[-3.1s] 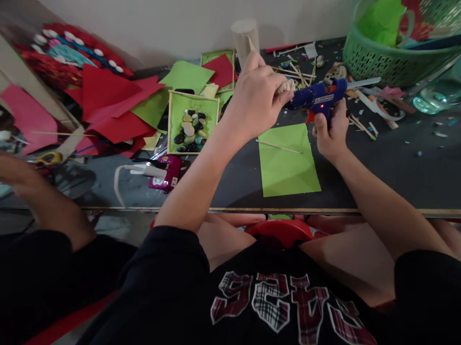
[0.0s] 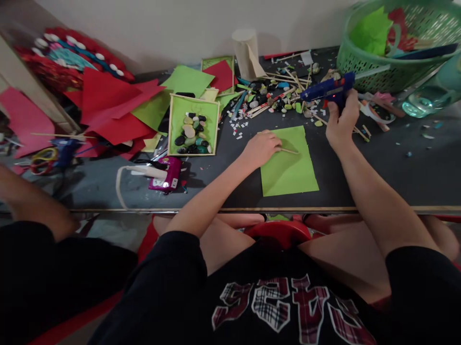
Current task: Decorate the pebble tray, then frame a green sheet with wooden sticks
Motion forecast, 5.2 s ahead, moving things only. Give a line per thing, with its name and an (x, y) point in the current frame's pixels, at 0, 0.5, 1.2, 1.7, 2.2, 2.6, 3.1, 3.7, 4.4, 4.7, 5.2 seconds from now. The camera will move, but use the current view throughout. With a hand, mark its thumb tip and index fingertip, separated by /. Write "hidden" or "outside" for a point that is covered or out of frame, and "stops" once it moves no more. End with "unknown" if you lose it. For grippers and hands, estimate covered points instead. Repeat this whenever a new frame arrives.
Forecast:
blue hot glue gun: (331, 89) (344, 86) (337, 88) (330, 96) (324, 102) (329, 104) (325, 106) (325, 105) (279, 106) (275, 108) (275, 108)
thin wooden stick: (279, 148) (282, 129) (280, 130) (281, 129) (283, 134) (281, 135) (282, 136) stops
left hand: (279, 147)/(282, 149) (283, 129)/(284, 133) (254, 122)/(261, 121) (262, 132)/(264, 133) (268, 135)/(270, 133) (277, 145)/(282, 137) (267, 138)/(276, 138) (266, 141)/(275, 139) (271, 146)/(278, 140) stops
right hand: (331, 102)/(332, 93) (345, 97)/(348, 87) (337, 98)/(340, 88) (321, 111)/(336, 96) (321, 118)/(327, 104) (330, 117)/(338, 105) (330, 120)/(331, 112) (334, 119)/(334, 111) (287, 117)/(285, 107) (285, 118)/(280, 106) (287, 117)/(281, 106)

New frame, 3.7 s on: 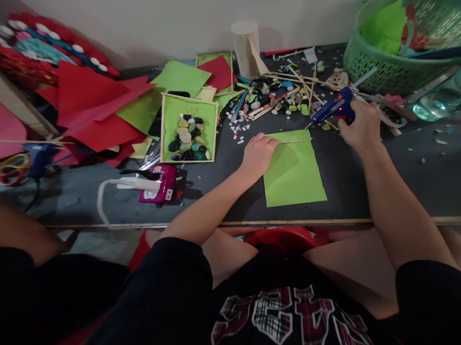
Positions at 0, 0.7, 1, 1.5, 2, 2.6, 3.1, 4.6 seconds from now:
blue hot glue gun: (333, 107) (284, 108) (279, 110) (280, 110) (317, 93) (346, 103) stops
thin wooden stick: (289, 142) (287, 144) (286, 143) (287, 143) (292, 142) (293, 143) (290, 129) (284, 127)
left hand: (270, 145)/(279, 142) (276, 152)/(282, 144) (276, 153)/(283, 144) (276, 152)/(282, 144) (275, 153)/(282, 144) (277, 152)/(283, 146) (296, 166)/(292, 150) (267, 124)/(269, 120)
right hand: (342, 122)/(342, 113) (292, 120)/(290, 109) (290, 121)/(284, 108) (292, 120)/(286, 107) (318, 109)/(331, 87) (296, 141)/(298, 145) (299, 127)/(296, 130) (293, 131)/(288, 128)

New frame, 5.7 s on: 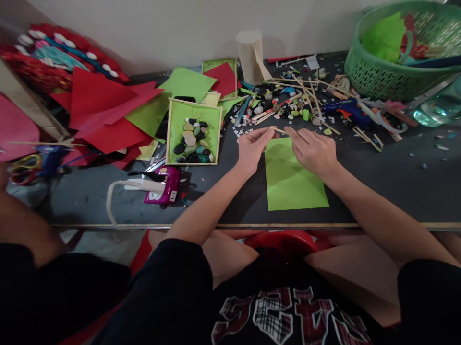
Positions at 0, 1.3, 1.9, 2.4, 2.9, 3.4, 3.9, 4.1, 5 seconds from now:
light green paper sheet: (295, 173) (295, 173) (295, 173) (295, 173) (295, 173) (276, 173) (272, 175) (272, 175) (305, 176)
thin wooden stick: (288, 133) (287, 138) (287, 140) (288, 142) (312, 124) (311, 124) (329, 116) (328, 115) (294, 123)
left hand: (275, 128)/(276, 129) (268, 135)/(269, 141) (269, 131)/(264, 142) (268, 132)/(266, 141) (247, 121)/(241, 135) (251, 124)/(248, 133) (277, 159)/(274, 153) (276, 186)/(285, 160) (318, 189)/(315, 160)
right hand: (294, 138)/(284, 129) (289, 142)/(277, 134) (291, 143)/(277, 138) (288, 143)/(277, 143) (311, 117)/(306, 123) (311, 119)/(299, 120) (328, 112)/(321, 116) (326, 113)/(320, 116) (292, 125)/(286, 130)

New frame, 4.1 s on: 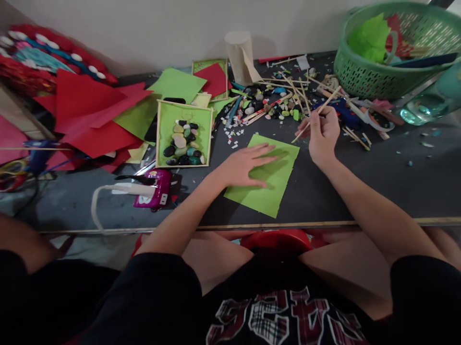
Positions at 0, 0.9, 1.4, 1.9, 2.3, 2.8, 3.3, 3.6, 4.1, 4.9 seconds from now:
light green paper sheet: (263, 175) (296, 176) (294, 176) stops
thin wooden stick: (316, 115) (285, 123) (290, 90) (313, 128) (313, 129) (304, 153) (297, 155) (294, 157) (295, 155) (297, 152)
left hand: (268, 186)/(276, 160) (310, 188)/(306, 159) (306, 182)/(300, 162) (282, 148)/(280, 144) (279, 141)/(280, 139) (279, 140)/(274, 138) (275, 133)/(276, 138) (273, 132)/(273, 141) (274, 131)/(261, 146) (277, 130)/(262, 144)
right hand: (313, 113)/(309, 116) (283, 125)/(278, 130) (282, 83)/(281, 96) (312, 128)/(307, 121) (306, 127)/(301, 129) (289, 146)/(293, 151) (282, 148)/(286, 150) (280, 151)/(281, 155) (278, 152)/(285, 154) (281, 149)/(287, 151)

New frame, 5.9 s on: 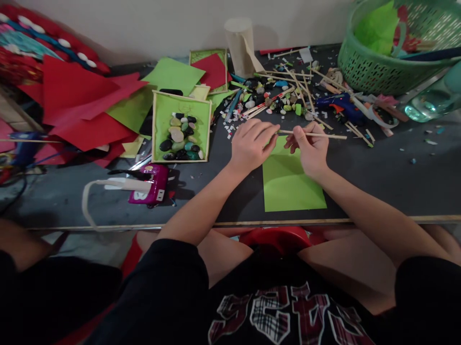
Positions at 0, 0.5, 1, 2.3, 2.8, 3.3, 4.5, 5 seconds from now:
thin wooden stick: (312, 134) (304, 145) (307, 143) (308, 143) (306, 145) (309, 144) (322, 103) (286, 135)
left hand: (274, 135)/(277, 124) (274, 140)/(275, 142) (271, 142)/(277, 145) (279, 139)/(274, 136) (274, 140)/(271, 142) (274, 139)/(270, 141) (266, 133)/(267, 132) (293, 168)/(294, 166)
right hand: (295, 128)/(301, 137) (282, 140)/(287, 146) (283, 141)/(290, 146) (286, 140)/(292, 143) (284, 144)/(291, 147) (285, 143)/(292, 146) (323, 109)/(317, 109) (291, 132)/(289, 133)

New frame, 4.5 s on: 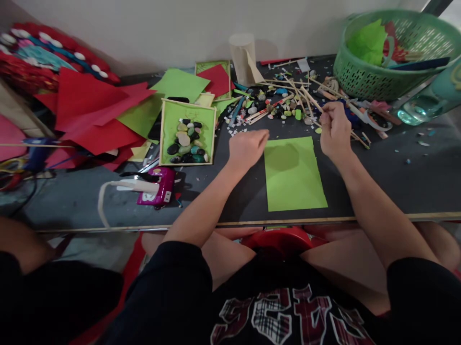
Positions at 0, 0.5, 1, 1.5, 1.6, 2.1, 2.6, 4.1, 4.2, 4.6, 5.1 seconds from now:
thin wooden stick: (319, 108) (286, 139) stops
left hand: (268, 137)/(269, 136) (294, 170)/(294, 168) (293, 169)/(295, 167) (293, 170)/(295, 167) (293, 170)/(295, 167) (291, 166)/(294, 164) (272, 152)/(268, 137) (270, 149)/(267, 141) stops
right hand: (321, 115)/(315, 114) (291, 136)/(289, 137) (291, 136)/(289, 138) (291, 137)/(287, 138) (292, 137)/(289, 136) (309, 133)/(305, 134) (305, 136)/(305, 139) (307, 136)/(305, 138) (307, 136)/(306, 138) (306, 136)/(306, 140) (298, 137)/(292, 138)

